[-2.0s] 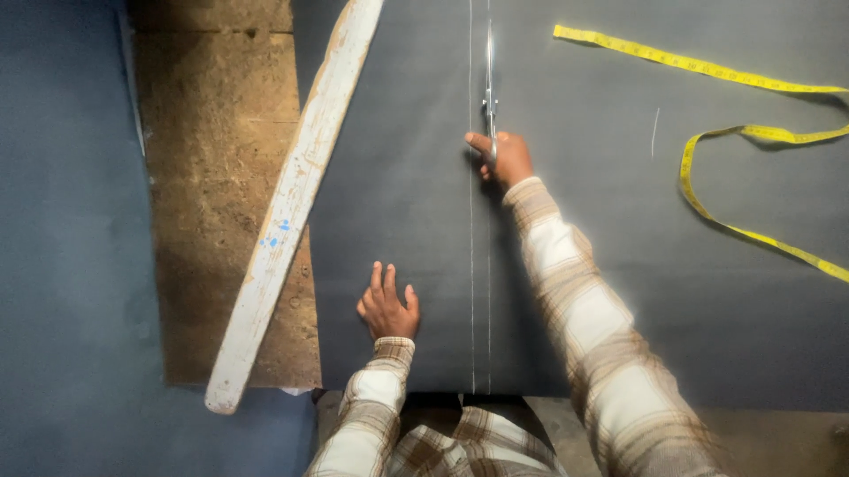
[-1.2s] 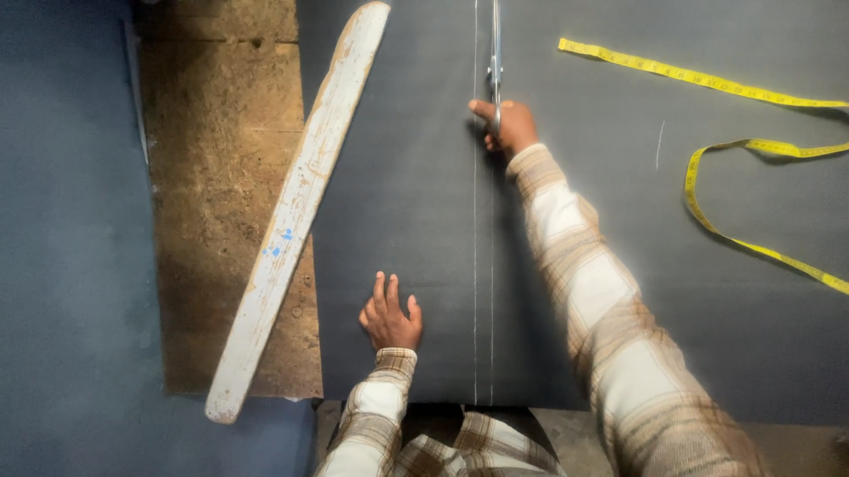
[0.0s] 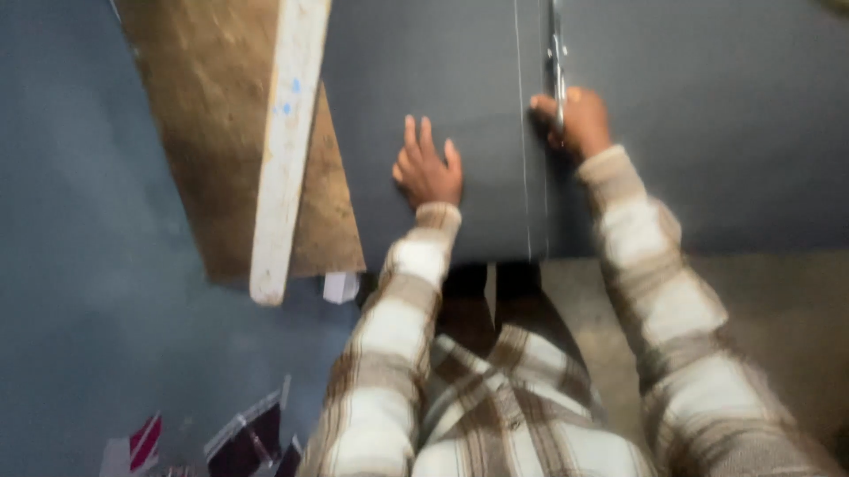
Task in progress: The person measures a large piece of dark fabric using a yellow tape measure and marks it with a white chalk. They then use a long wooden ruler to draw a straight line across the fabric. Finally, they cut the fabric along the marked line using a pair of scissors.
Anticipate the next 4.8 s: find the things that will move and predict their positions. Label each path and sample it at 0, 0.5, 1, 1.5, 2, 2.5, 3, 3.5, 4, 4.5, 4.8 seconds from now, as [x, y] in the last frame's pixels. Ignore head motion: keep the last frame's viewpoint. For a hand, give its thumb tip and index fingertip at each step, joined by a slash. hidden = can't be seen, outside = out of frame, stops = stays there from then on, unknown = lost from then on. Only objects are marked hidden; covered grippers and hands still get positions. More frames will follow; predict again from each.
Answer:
metal scissors: [557, 58] [574, 298] [599, 362] [580, 360] [538, 303] [530, 283] [533, 287] [533, 291] [529, 260] stops
large dark gray fabric: [610, 113] [610, 113] [592, 172] [604, 190] [596, 192] [593, 188] stops
left hand: [448, 145]/[424, 121] [496, 279]/[500, 272] [515, 256]/[510, 259] [517, 280]/[509, 277] [519, 290]/[510, 291] [519, 294]/[510, 293] [517, 296]/[509, 294] [514, 293]/[506, 289] stops
right hand: [529, 100]/[553, 114] [561, 334]/[571, 340] [587, 397]/[594, 400] [578, 404]/[577, 402] [536, 349]/[534, 342] [519, 322]/[522, 317] [516, 321]/[524, 328] [514, 324]/[526, 332] [512, 295]/[522, 302] stops

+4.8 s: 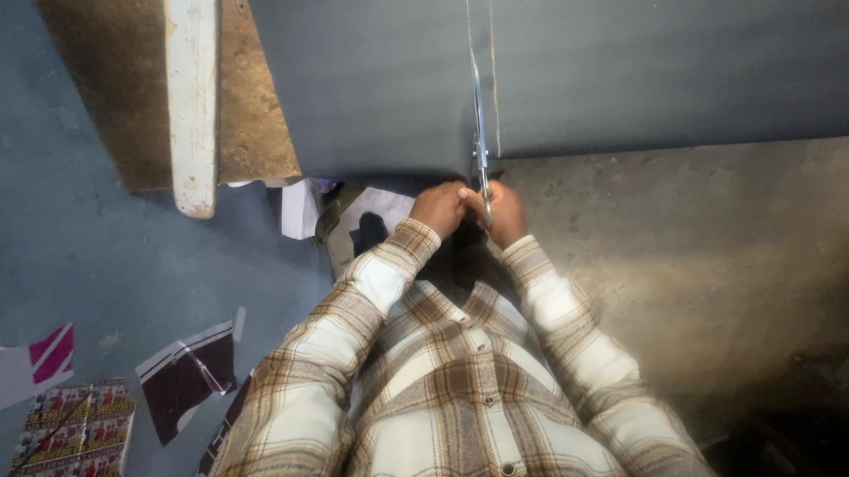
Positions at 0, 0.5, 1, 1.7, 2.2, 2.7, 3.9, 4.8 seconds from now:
metal scissors: [482, 154] [478, 119] [477, 121] [479, 82] [478, 75] [479, 39] outside outside
long white wooden ruler: [192, 93] [192, 93] [192, 93] [192, 93] [192, 93] [192, 93] [192, 93] outside
large dark gray fabric: [549, 77] [546, 73] [544, 72] [551, 64] [551, 55] [553, 50] [559, 31] [602, 2]
left hand: [465, 192]/[462, 199] [469, 202]/[462, 200] [468, 203]/[462, 202] [470, 203]/[465, 198] [470, 203]/[466, 197] [471, 203]/[467, 196] [470, 204]/[465, 200] [255, 110]/[208, 118]
right hand: [462, 192]/[477, 203] [455, 155]/[472, 172] [453, 160]/[472, 174] [454, 120]/[476, 136] [452, 115]/[477, 132] [455, 82]/[479, 101] [446, 47]/[477, 66] [449, 47]/[481, 67]

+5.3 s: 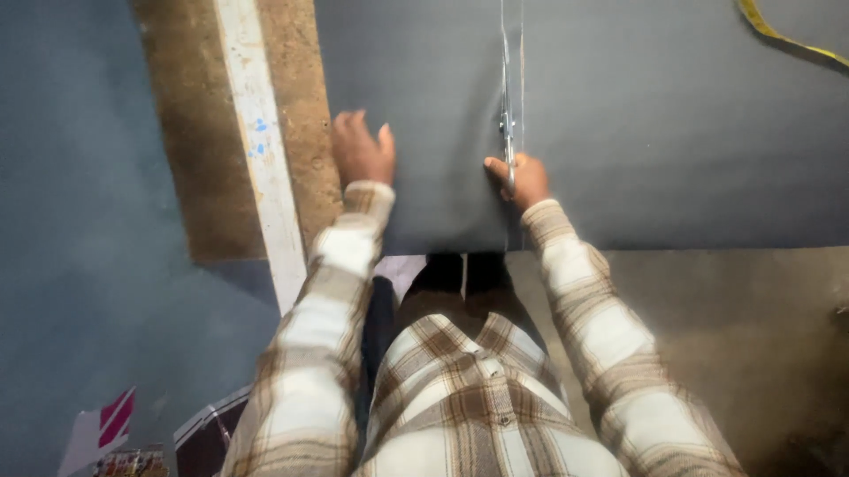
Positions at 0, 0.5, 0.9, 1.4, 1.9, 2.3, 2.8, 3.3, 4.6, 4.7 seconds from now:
metal scissors: [507, 125] [505, 108] [506, 102] [506, 103] [507, 69] [505, 70] [506, 48] [506, 49] [508, 8] outside
left hand: [382, 129]/[358, 114] [410, 102]/[386, 83] stops
right hand: [484, 163]/[505, 177] [483, 144]/[501, 161] [486, 137]/[503, 156] [484, 139]/[502, 157] [486, 105]/[504, 126] [484, 108]/[503, 126] [485, 83]/[504, 107] [483, 87]/[502, 108] [485, 47]/[505, 70] [484, 31]/[504, 57]

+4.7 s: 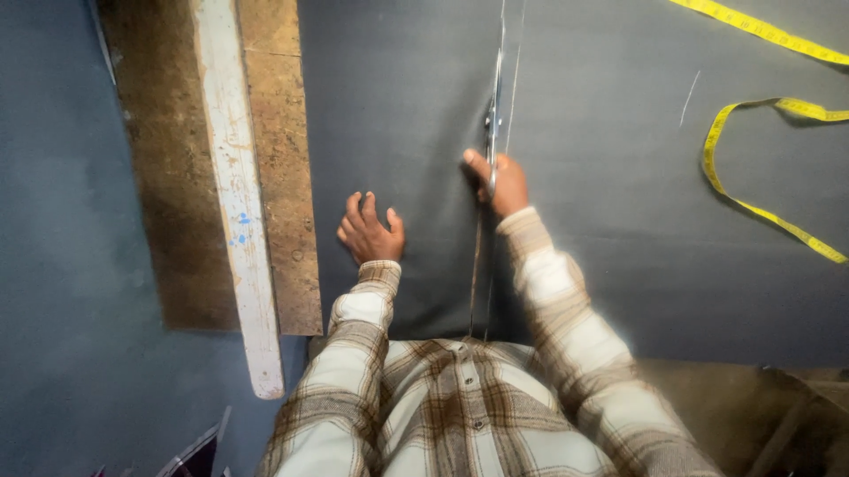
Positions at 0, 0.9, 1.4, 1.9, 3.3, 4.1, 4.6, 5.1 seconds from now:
metal scissors: [492, 122] [497, 82] [498, 79] [502, 46] [505, 5] outside outside [587, 242]
right hand: [466, 157]/[483, 178] [469, 120]/[488, 145] [469, 115]/[489, 140] [472, 83]/[492, 108] [471, 46]/[500, 67] [474, 22]/[502, 44] [477, 18]/[497, 39] [560, 249]/[572, 253]

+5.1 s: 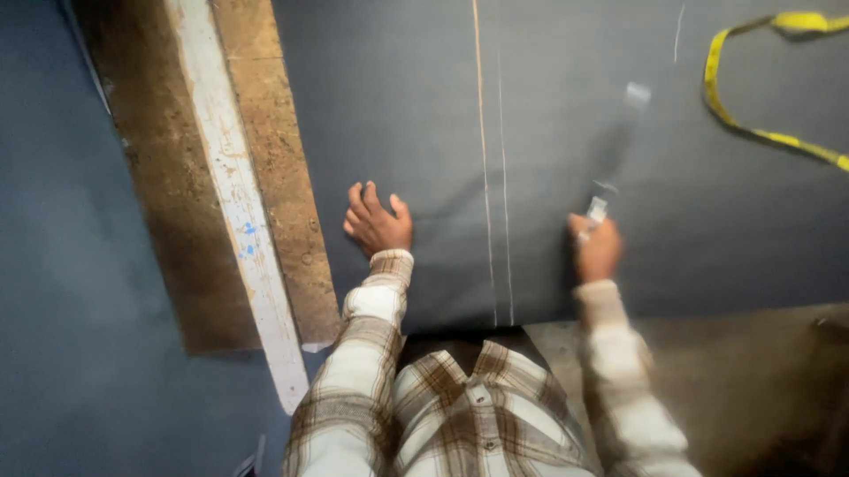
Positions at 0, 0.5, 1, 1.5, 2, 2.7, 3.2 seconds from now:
metal scissors: [600, 205] [653, 312] [630, 332] [756, 398] [738, 329] [759, 324] [776, 338]
yellow tape measure: [785, 21] [785, 21] [785, 21] [797, 55] [388, 300] hidden hidden
large dark gray fabric: [577, 159] [577, 159] [577, 159] [577, 159] [577, 159] [602, 147] [629, 172]
left hand: [394, 199]/[371, 185] [447, 217]/[440, 211] [625, 195]/[629, 176] [675, 121]/[670, 121] [396, 425]/[391, 416] [377, 324]/[387, 339] [388, 363]/[383, 373]
right hand: [573, 217]/[585, 220] [626, 315]/[637, 321] [617, 368]/[614, 370] [721, 400]/[715, 401] [703, 322]/[692, 321] [716, 301]/[705, 309] [705, 343]/[725, 331]

